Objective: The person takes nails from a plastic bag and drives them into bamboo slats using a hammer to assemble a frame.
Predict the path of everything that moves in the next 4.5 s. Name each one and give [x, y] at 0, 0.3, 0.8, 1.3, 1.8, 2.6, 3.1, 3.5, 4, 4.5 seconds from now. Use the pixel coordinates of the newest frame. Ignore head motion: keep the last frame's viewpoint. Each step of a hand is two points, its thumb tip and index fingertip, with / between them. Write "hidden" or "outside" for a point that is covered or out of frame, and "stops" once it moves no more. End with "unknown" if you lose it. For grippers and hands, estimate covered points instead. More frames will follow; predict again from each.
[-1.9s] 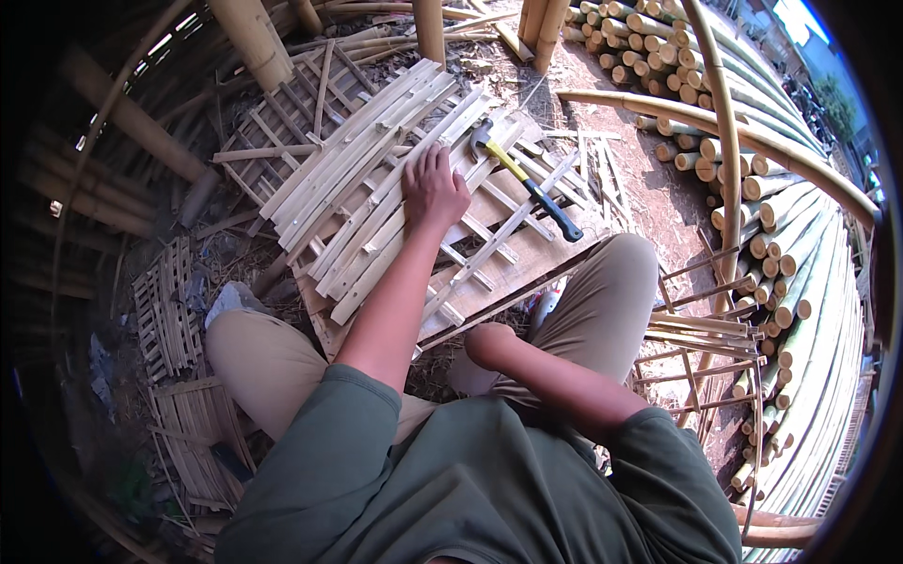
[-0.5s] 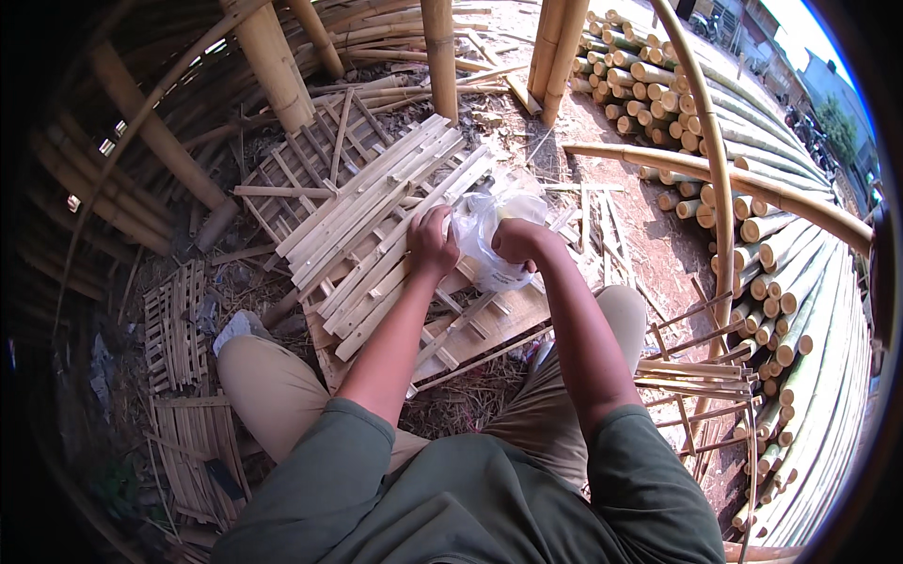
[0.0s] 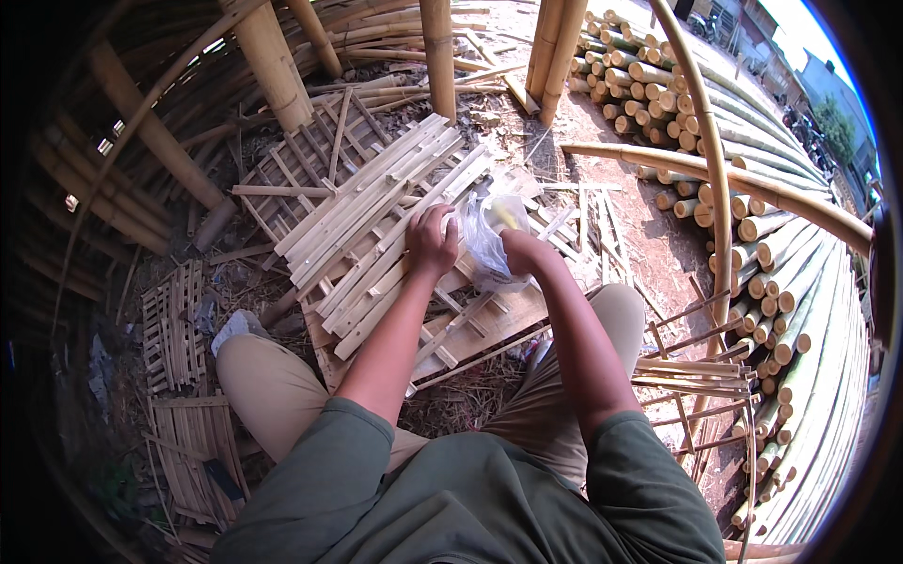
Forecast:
claw hammer with yellow and black handle: [511, 221] [511, 221] [511, 221] [511, 221] [511, 221] [511, 221] [511, 221] [510, 217] [526, 209] [526, 234]
translucent white plastic bag: [488, 234] [485, 237] [493, 212] [423, 154] [355, 201] [359, 190] stops
left hand: [454, 220]/[451, 208] [449, 224]/[446, 210] [451, 225]/[445, 211] [454, 225]/[448, 214] [466, 232]/[451, 222] [447, 231]/[450, 217] [465, 233]/[458, 218] [446, 235]/[445, 232] [453, 237]/[456, 228] [458, 239]/[459, 231]
right hand: [511, 259]/[510, 258] [506, 264]/[499, 260] [514, 219]/[506, 219] [445, 150]/[447, 145] [376, 203]/[380, 199] [533, 180]/[533, 180] [469, 228]/[472, 223] [480, 226]/[494, 220] [513, 214]/[525, 224] [510, 243]/[516, 253]

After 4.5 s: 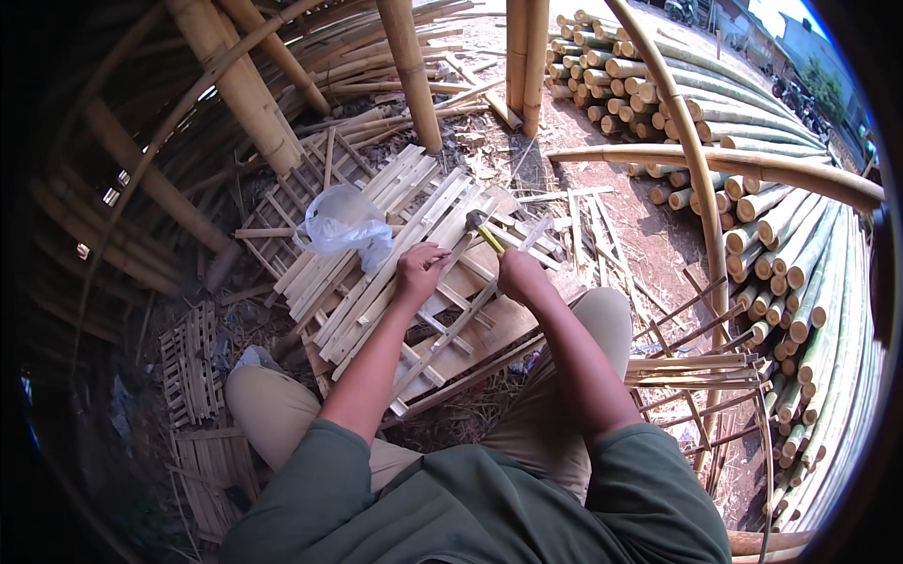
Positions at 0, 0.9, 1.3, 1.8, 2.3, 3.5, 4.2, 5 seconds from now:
claw hammer with yellow and black handle: [499, 251] [530, 222] [530, 226] [520, 234] [523, 234] [522, 217] [515, 214] [527, 220]
left hand: [447, 261]/[447, 253] [472, 211]/[468, 201] [477, 214]/[475, 205] [471, 214]/[470, 207] [481, 205]/[481, 195] [486, 213]/[464, 183] [483, 214]/[460, 183] [487, 213]/[477, 193]
right hand: [497, 260]/[505, 269] [526, 235]/[528, 256] [525, 238]/[531, 258] [511, 251]/[517, 258] [512, 253]/[519, 262] [516, 230]/[523, 247] [510, 230]/[518, 243] [521, 235]/[528, 249]

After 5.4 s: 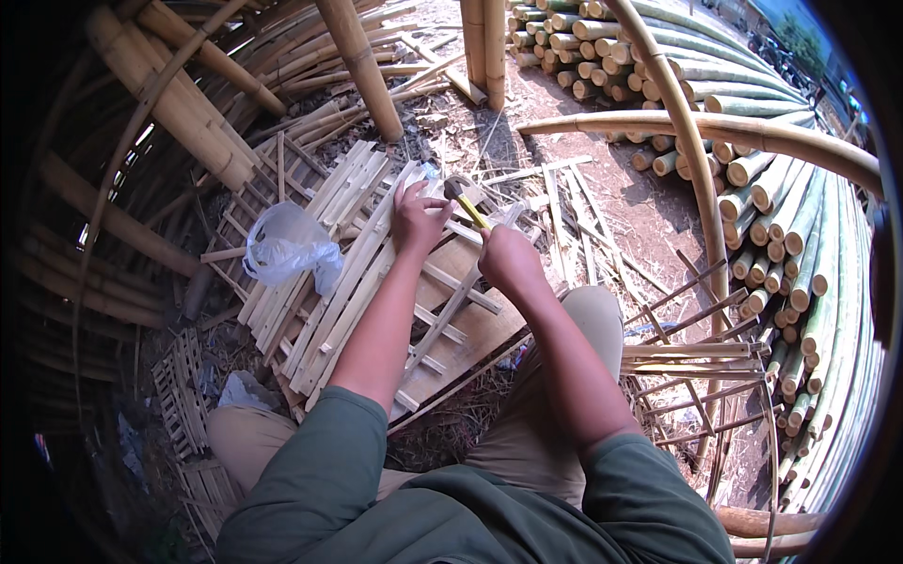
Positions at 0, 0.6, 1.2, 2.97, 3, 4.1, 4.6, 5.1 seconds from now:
left hand: [450, 208]/[444, 205] [451, 208]/[443, 204] [448, 210]/[436, 205] [406, 268]/[385, 236] stops

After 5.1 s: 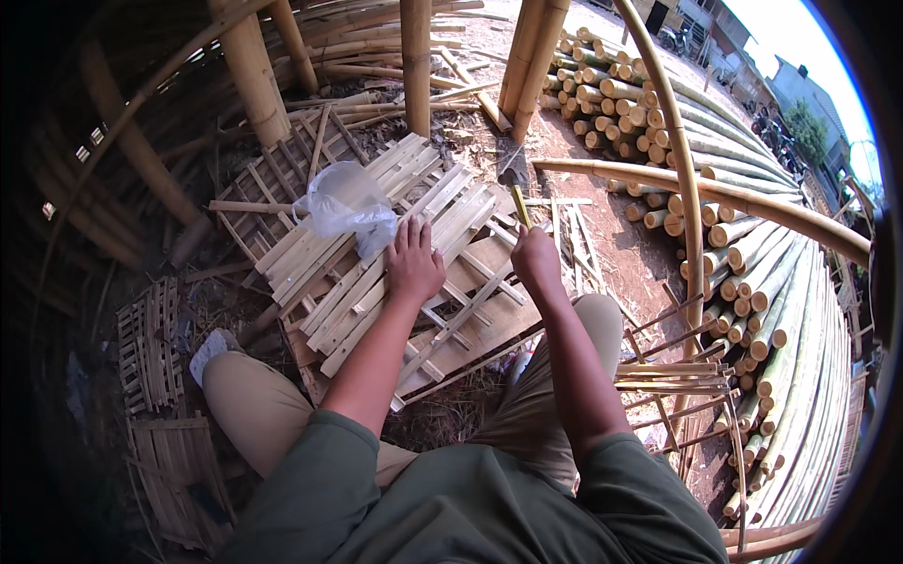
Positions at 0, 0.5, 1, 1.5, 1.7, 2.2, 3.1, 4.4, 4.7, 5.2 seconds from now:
claw hammer with yellow and black handle: [526, 226] [537, 222] [545, 230] [532, 243] [528, 240] [522, 244] [520, 243] [501, 254] stops
translucent white plastic bag: [348, 204] [348, 204] [348, 204] [348, 204] [348, 204] [348, 204] [348, 204] [370, 216] [374, 220] [419, 175]
right hand: [521, 228]/[525, 246] [536, 229]/[548, 230] [542, 235]/[547, 235] [527, 244]/[527, 261] [523, 237]/[529, 250] [515, 249]/[523, 259] [515, 250]/[524, 259] [387, 231]/[382, 228] [388, 244]/[379, 238] [404, 198]/[402, 181]

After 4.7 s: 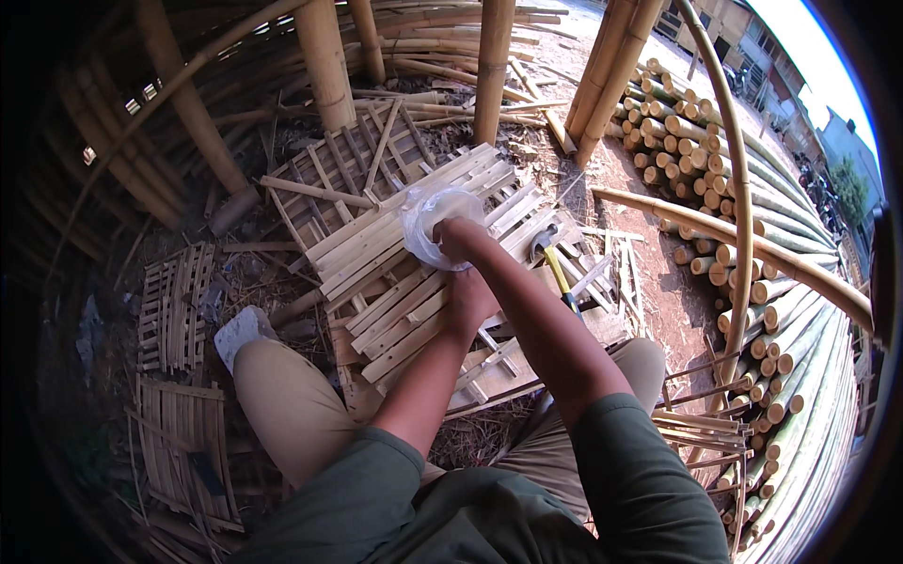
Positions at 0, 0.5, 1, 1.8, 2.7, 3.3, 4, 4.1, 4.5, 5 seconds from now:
translucent white plastic bag: [437, 224] [496, 189] [537, 240] [544, 243] [394, 189] [364, 189] stops
left hand: [508, 283]/[495, 261] [499, 271]/[489, 241] [501, 272]/[494, 238] [497, 271]/[488, 239] [504, 272]/[491, 237] [493, 264]/[484, 233] [539, 248]/[544, 231] [538, 251]/[540, 242] [527, 262]/[518, 260] [502, 272]/[491, 274]
right hand: [447, 251]/[438, 243] [474, 208]/[474, 190] [523, 235]/[522, 230] [535, 218]/[531, 221] [439, 186]/[434, 184] [580, 247]/[580, 253] [548, 247]/[549, 251] [548, 249]/[547, 254] [546, 258]/[562, 260] [549, 277]/[552, 277]

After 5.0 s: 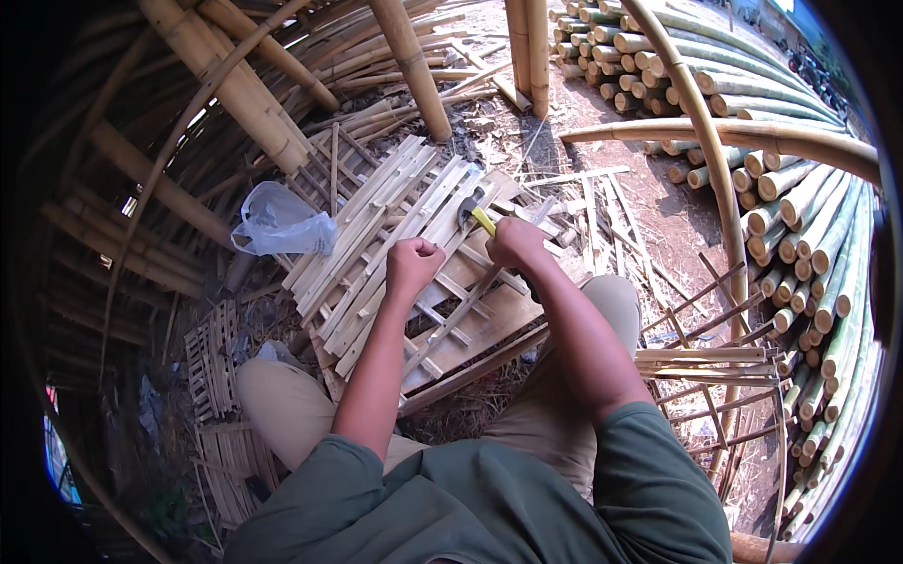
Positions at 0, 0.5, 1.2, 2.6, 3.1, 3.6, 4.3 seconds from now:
claw hammer with yellow and black handle: [497, 234] [481, 233] [475, 236] [542, 212] [540, 213] [534, 211] [533, 209]
left hand: [442, 251]/[434, 256] [454, 257]/[447, 259] [457, 247]/[450, 245] [490, 196]/[485, 192] [489, 197]/[483, 194] [486, 198]/[483, 196] [494, 200]/[484, 197]
right hand: [496, 241]/[504, 240] [454, 246]/[475, 250] [454, 241]/[473, 251] [519, 184]/[531, 213] [518, 193]/[529, 216] [511, 191]/[522, 216] [515, 195]/[518, 205]

